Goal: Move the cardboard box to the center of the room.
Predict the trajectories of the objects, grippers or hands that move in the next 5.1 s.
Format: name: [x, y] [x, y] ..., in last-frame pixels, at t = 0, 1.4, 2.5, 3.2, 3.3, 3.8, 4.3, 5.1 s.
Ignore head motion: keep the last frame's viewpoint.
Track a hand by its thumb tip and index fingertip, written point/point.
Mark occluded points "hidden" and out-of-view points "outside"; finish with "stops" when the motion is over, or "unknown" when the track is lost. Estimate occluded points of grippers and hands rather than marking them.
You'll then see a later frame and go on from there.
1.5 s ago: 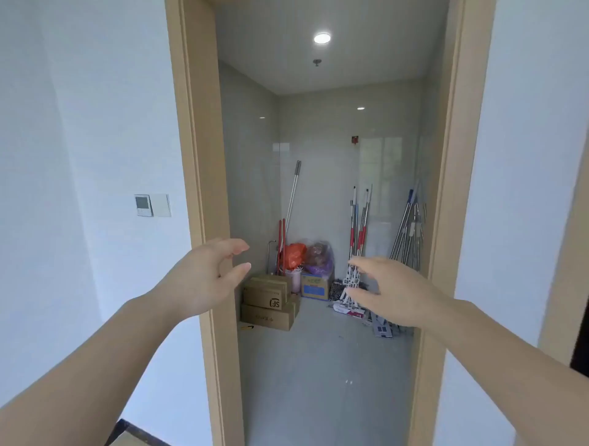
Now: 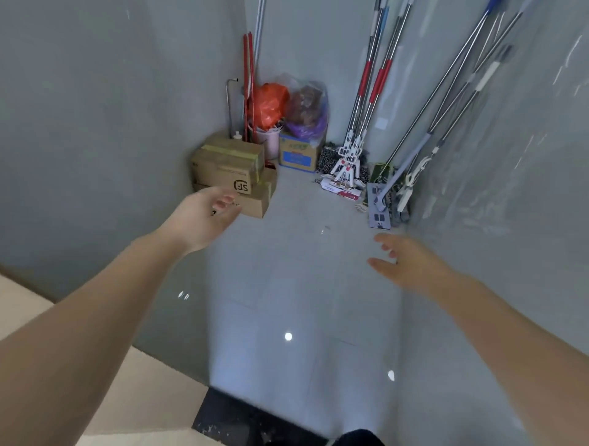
brown cardboard box with yellow tape: [228, 165] [228, 165] [228, 165] [228, 165] [228, 165] [232, 166] [247, 170] [246, 171]
left hand: [237, 208]/[237, 198] [291, 79]/[290, 77] [230, 94]/[227, 95] [242, 138]/[229, 140] [251, 145]/[234, 146] [249, 148]/[235, 154] [255, 163]/[243, 174] [261, 175]/[260, 184]
right hand: [368, 259]/[373, 236] [317, 77]/[317, 78] [237, 70]/[230, 70] [219, 125]/[212, 125] [219, 134]/[212, 133] [214, 149]/[205, 143] [232, 153]/[224, 149] [230, 162]/[224, 157]

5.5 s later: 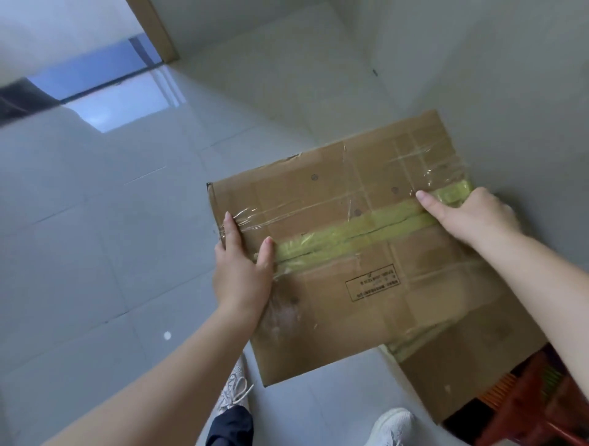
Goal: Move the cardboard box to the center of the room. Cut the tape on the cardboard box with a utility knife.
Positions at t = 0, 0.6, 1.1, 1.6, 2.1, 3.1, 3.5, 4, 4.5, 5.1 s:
brown cardboard box with yellow tape: [359, 237] [235, 178] [212, 192] [199, 204] [204, 209] [171, 198] stops
yellow utility knife: hidden hidden hidden hidden hidden [423, 194] [421, 196] [339, 146] [198, 161] [209, 164]
left hand: [266, 236]/[223, 208] [78, 167]/[26, 151] [76, 183]/[31, 176] [81, 199]/[46, 194] [109, 190]/[72, 186] [345, 193]/[347, 179] [346, 189]/[349, 177] [300, 165]/[307, 159] [200, 143]/[219, 150] [212, 151]/[222, 158]
right hand: [418, 190]/[468, 207] [239, 107]/[301, 122] [205, 139]/[257, 148] [184, 169]/[227, 173] [197, 169]/[235, 173] [410, 206]/[414, 206] [418, 207]/[420, 204] [333, 155]/[334, 153] [206, 168]/[200, 166] [218, 161]/[210, 166]

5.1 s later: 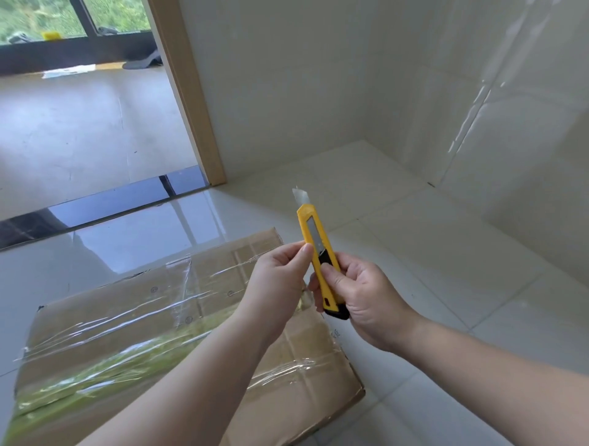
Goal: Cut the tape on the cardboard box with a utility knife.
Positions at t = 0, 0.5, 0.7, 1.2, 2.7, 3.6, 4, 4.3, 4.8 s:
yellow utility knife: [321, 258] [353, 284] [338, 283] [319, 276] [322, 319] [351, 360] [358, 374] [366, 377] [385, 387]
left hand: [312, 244]/[330, 254] [364, 410]/[353, 350] [363, 419]/[347, 354] [362, 419]/[340, 352] [279, 438]/[273, 338] [282, 433]/[271, 333] [284, 433]/[273, 332] [284, 432]/[272, 330] [304, 424]/[297, 326]
right hand: [321, 260]/[307, 269] [356, 278]/[349, 278] [339, 275]/[330, 277] [322, 268]/[313, 273] [316, 312]/[305, 313] [344, 353]/[331, 357] [352, 368]/[337, 372] [360, 373]/[346, 378] [377, 381]/[361, 383]

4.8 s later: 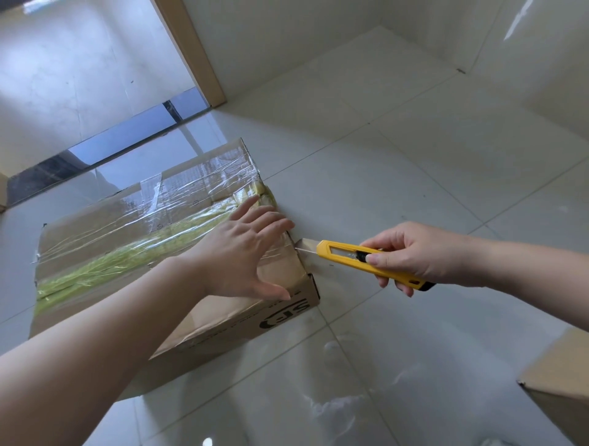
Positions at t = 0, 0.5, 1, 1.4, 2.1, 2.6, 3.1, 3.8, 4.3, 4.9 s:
brown cardboard box with yellow tape: [161, 257] [161, 257] [161, 257] [161, 257] [159, 230] [166, 234] [234, 207] [254, 187] [231, 174] [249, 143]
yellow utility knife: [372, 263] [379, 276] [364, 244] [260, 257] [264, 174] [231, 189] [288, 169] [293, 132] [333, 128] [386, 189]
left hand: [295, 293]/[290, 220] [296, 294]/[287, 233] [238, 218]/[232, 190] [114, 220]/[100, 201] [121, 199]/[98, 191] [131, 215]/[102, 200] [202, 224]/[156, 206] [243, 242]/[207, 203] [240, 214]/[193, 192] [302, 220]/[279, 218]
right hand: [364, 259]/[349, 262] [370, 271]/[356, 277] [362, 254]/[359, 243] [257, 294]/[257, 258] [262, 197]/[282, 177] [225, 207]/[243, 219] [290, 182]/[307, 188] [296, 146]/[311, 153] [338, 142]/[355, 147] [381, 172]/[375, 188]

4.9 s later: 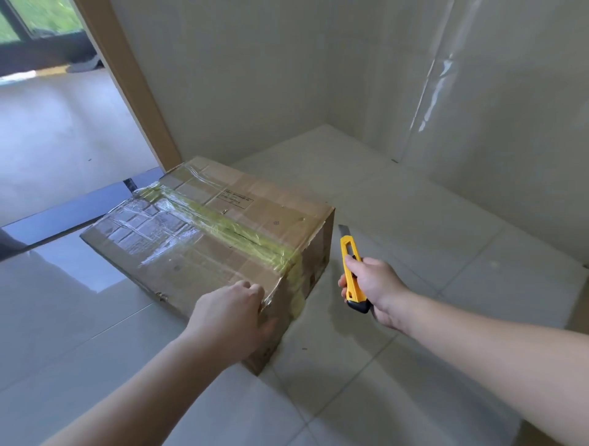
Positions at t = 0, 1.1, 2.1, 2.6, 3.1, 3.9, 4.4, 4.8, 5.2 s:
brown cardboard box with yellow tape: [221, 235] [222, 234] [222, 234] [222, 234] [222, 234] [222, 234] [222, 234] [224, 242] [247, 295]
yellow utility knife: [353, 272] [334, 275] [328, 300] [320, 309] [310, 355] [290, 396] [361, 328] [343, 285] [319, 277]
left hand: [276, 310]/[253, 310] [263, 298]/[251, 312] [264, 298]/[251, 312] [265, 300]/[250, 314] [253, 288]/[236, 306] [252, 284]/[229, 303] [271, 299]/[244, 306] [268, 304]/[253, 316] [311, 356]/[280, 360]
right hand: [347, 256]/[343, 271] [327, 257]/[319, 269] [316, 282]/[314, 298] [307, 293]/[304, 309] [290, 339]/[300, 357] [267, 376]/[274, 395] [345, 308]/[346, 327] [328, 269]/[330, 287] [302, 264]/[308, 280]

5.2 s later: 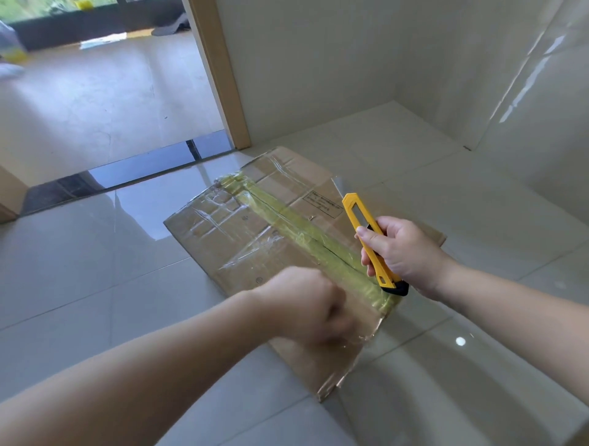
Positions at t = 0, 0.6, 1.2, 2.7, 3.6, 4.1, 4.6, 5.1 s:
brown cardboard box with yellow tape: [302, 246] [304, 239] [288, 241] stops
yellow utility knife: [373, 244] [282, 191] [253, 195] [249, 199] [252, 201] [264, 209] [271, 214] [282, 221]
left hand: [354, 314]/[323, 312] [226, 188]/[223, 183] [218, 191]/[220, 188] [214, 186]/[217, 193] stops
right hand: [358, 228]/[360, 245] [281, 200]/[293, 207] [255, 201]/[263, 205] [250, 202]/[259, 204] [255, 206]/[263, 207] [266, 213]/[276, 216] [272, 217]/[284, 221] [282, 226]/[292, 228]

